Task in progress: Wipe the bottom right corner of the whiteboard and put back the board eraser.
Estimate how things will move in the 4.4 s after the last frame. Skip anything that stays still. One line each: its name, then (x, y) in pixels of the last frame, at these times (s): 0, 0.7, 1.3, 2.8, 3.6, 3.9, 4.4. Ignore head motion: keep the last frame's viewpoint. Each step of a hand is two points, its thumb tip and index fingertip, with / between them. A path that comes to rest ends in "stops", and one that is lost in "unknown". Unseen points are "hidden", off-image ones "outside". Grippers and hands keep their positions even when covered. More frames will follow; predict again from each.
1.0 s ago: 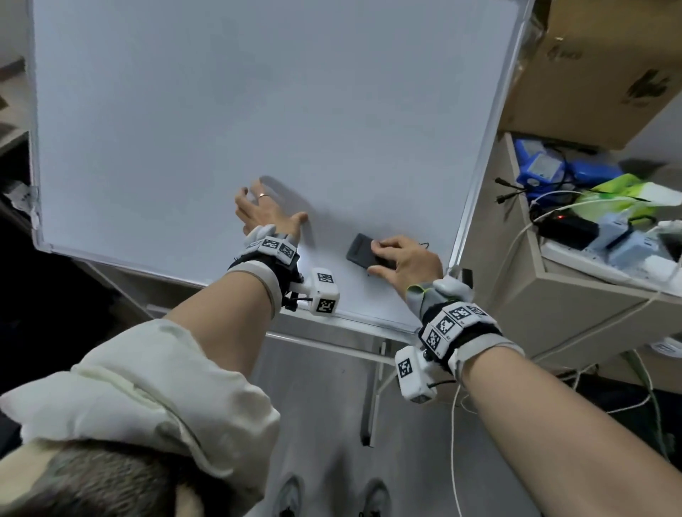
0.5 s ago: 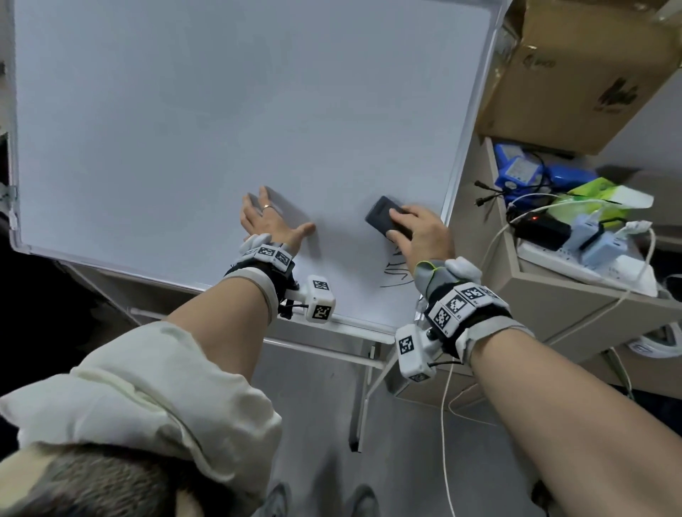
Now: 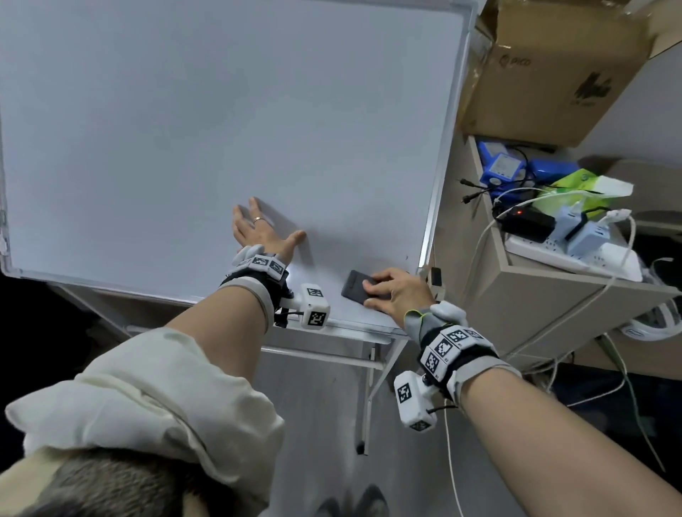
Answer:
dark gray board eraser: (364, 289) (385, 240) (371, 307) (297, 308) (153, 267) (223, 271) (291, 312)
left hand: (300, 231)/(248, 200) (300, 231)/(247, 201) (301, 233)/(249, 201) (255, 225)/(232, 204) (92, 225)/(89, 208) (136, 241)/(126, 218) (191, 266)/(173, 238)
right hand: (364, 303)/(363, 288) (385, 258)/(393, 227) (369, 325)/(378, 299) (298, 328)/(297, 301) (148, 282)/(158, 244) (212, 274)/(241, 241) (286, 314)/(321, 304)

